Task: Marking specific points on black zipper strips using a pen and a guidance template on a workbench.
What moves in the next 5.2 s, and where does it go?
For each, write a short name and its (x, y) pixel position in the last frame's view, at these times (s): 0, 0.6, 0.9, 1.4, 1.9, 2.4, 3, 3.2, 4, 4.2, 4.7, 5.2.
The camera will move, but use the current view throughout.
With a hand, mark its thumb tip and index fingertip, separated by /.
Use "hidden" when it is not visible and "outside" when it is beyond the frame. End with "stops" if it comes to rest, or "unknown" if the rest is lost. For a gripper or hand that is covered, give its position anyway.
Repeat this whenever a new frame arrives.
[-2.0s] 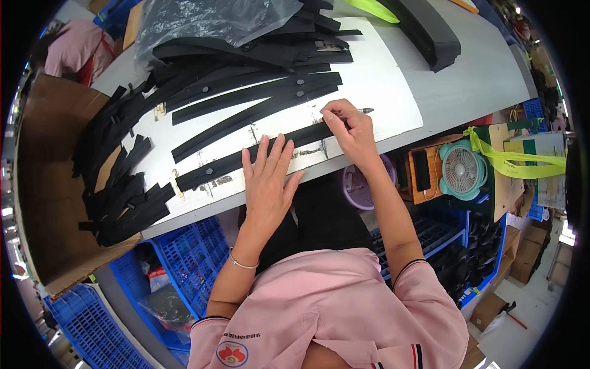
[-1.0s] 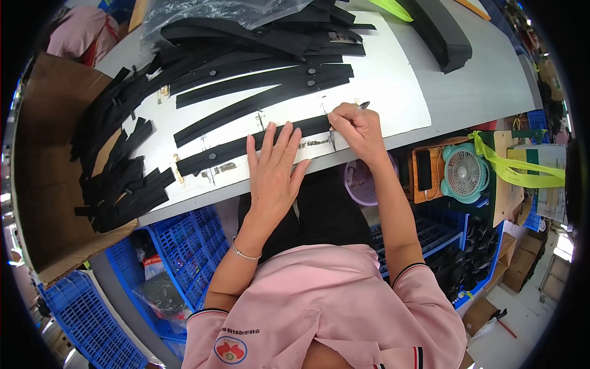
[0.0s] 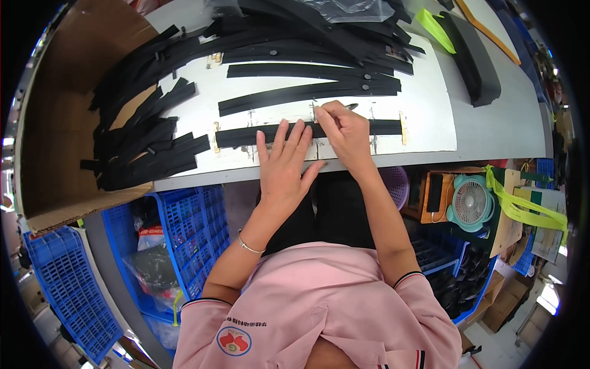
marking pen: (339, 110) (335, 121) (345, 118) (346, 117) (347, 118) (347, 117) (352, 116) (346, 115) (270, 106) (271, 110) (265, 121) (332, 168)
left hand: (319, 163)/(308, 130) (320, 161)/(309, 128) (303, 158)/(293, 125) (242, 143)/(240, 139) (244, 139)/(243, 120) (253, 154)/(241, 139) (265, 162)/(246, 136) (265, 163)/(247, 137) (273, 162)/(252, 135) (273, 162)/(251, 135) (271, 163)/(249, 136) (243, 163)/(228, 140)
right hand: (320, 113)/(319, 116) (316, 122)/(318, 127) (321, 121)/(320, 127) (322, 119)/(320, 125) (321, 119)/(320, 125) (323, 118)/(320, 124) (326, 116)/(325, 122) (316, 114)/(314, 120) (251, 115)/(257, 117) (250, 117)/(256, 118) (249, 134)/(252, 132) (303, 145)/(298, 131)

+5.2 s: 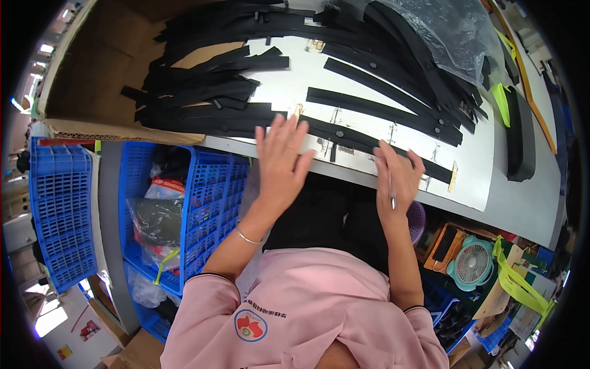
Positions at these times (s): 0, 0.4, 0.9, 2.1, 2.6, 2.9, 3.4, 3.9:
marking pen: (392, 189) (413, 147) (396, 194) (435, 202) (432, 203) (429, 203) (432, 209) (433, 211)
black zipper strip: (380, 148) (398, 104) stops
black zipper strip: (217, 124) (219, 115) (308, 128) (386, 126) (391, 128) (389, 129) (384, 147) (382, 152)
black zipper strip: hidden (213, 123) (310, 142) (311, 115) (374, 138) (400, 154) stops
left hand: (308, 153)/(304, 126) (270, 121)/(266, 109) (371, 148)/(372, 139) (295, 112)/(292, 103) (360, 147)/(376, 122) (396, 172)/(409, 147) (396, 179)/(409, 165) (396, 188)/(413, 169)
right hand: (372, 159)/(376, 145) (407, 132)/(407, 112) (393, 169)/(401, 149) (433, 184)/(444, 170) (432, 184)/(445, 170) (426, 185)/(439, 172) (429, 189)/(440, 177) (432, 192)/(442, 179)

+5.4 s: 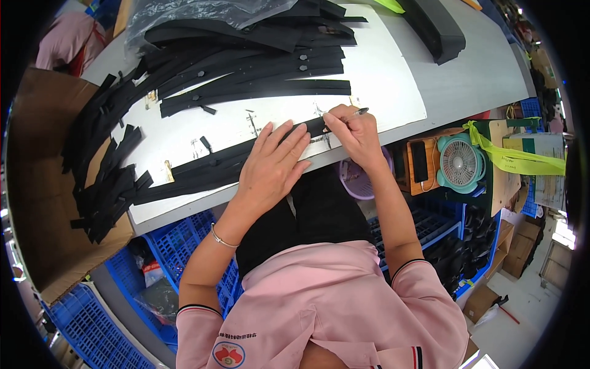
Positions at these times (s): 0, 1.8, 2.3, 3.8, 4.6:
marking pen: (348, 118) (291, 128) (298, 123) (219, 141) (253, 158)
black zipper strip: (210, 181) (210, 181) (210, 181) (210, 181) (132, 234)
left hand: (305, 164)/(307, 137) (260, 176)/(254, 153) (251, 177)/(239, 155) (204, 174)/(201, 167) (208, 175)/(203, 167)
right hand: (326, 115)/(328, 121) (265, 128)/(271, 133) (272, 129)/(274, 137) (199, 151)/(205, 149) (224, 163)/(221, 155)

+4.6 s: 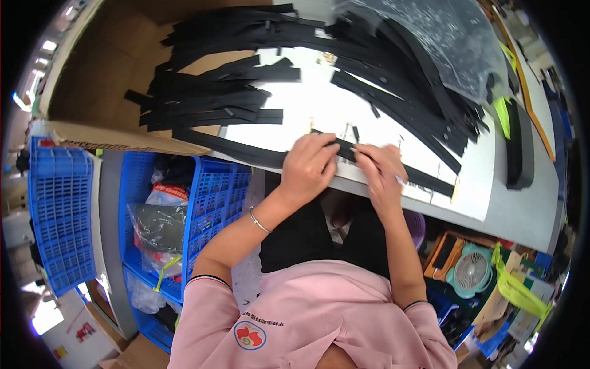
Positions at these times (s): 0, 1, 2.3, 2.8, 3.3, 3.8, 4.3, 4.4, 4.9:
marking pen: (387, 172) (424, 219) (427, 218) (433, 219) (441, 208) (375, 143) (368, 148) (367, 148) (409, 165)
black zipper strip: (387, 164) (400, 131) stops
black zipper strip: (245, 152) (339, 134) (379, 156) (379, 162) (384, 161) stops
left hand: (331, 156)/(336, 147) (419, 155)/(420, 144) (394, 188)/(403, 160) (351, 184)/(349, 149) (340, 182)/(332, 144) (345, 182)/(334, 145) unknown
right hand: (360, 158)/(363, 150) (425, 193)/(430, 181) (424, 200)/(444, 189) (433, 203)/(446, 192) (432, 183)/(434, 169) (353, 137)/(351, 136) (349, 141)/(348, 143) (347, 144)/(345, 147) (388, 151)/(383, 155)

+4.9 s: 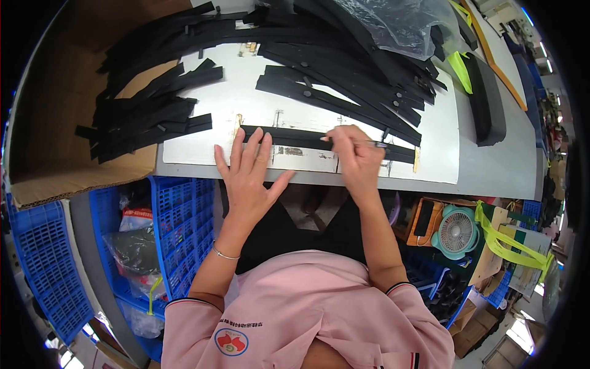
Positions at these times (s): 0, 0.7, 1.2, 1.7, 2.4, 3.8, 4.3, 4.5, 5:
marking pen: (358, 142) (366, 139) (363, 143) (421, 150) (409, 146) (418, 155) (420, 153) (417, 152) (414, 152)
black zipper strip: (329, 142) (329, 142) (329, 142) (329, 142) (329, 142) (333, 72) (334, 90) stops
black zipper strip: hidden hidden hidden hidden hidden (163, 88) (163, 88) (161, 97) (173, 105)
left hand: (288, 172)/(268, 138) (335, 180)/(326, 145) (328, 176)/(325, 145) (322, 176)/(320, 147) (378, 157)/(381, 148) (383, 83)/(390, 53) (234, 75)/(229, 59) (180, 84)/(165, 77) (192, 103)/(192, 93)
right hand: (331, 132)/(327, 136) (349, 131)/(346, 136) (346, 136)/(344, 143) (405, 136)/(396, 143) (396, 136)/(392, 144) (405, 143)/(396, 152) (406, 140)/(397, 138) (404, 137)/(398, 125) (402, 136)/(397, 126)

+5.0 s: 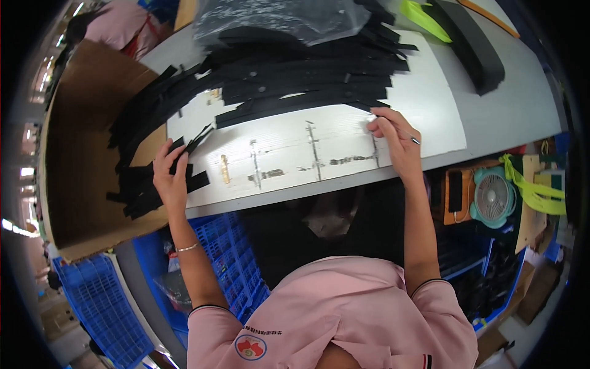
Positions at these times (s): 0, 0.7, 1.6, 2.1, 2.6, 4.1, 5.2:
marking pen: (400, 131) (400, 138) (397, 175) (401, 134) (392, 135) (364, 133) (282, 150)
black zipper strip: (171, 164) (239, 152) (315, 150) stops
left hand: (187, 157)/(184, 149) (261, 145)/(261, 139) (332, 179)/(329, 151) (341, 177)/(335, 148) (369, 170)/(366, 142) (278, 188)/(252, 164) (281, 187)/(255, 163)
right hand: (381, 120)/(373, 111) (383, 122)/(378, 109) (392, 153)/(392, 138) (383, 128)/(378, 129) (376, 131)/(376, 130) (343, 129)/(333, 137) (264, 156)/(267, 158)

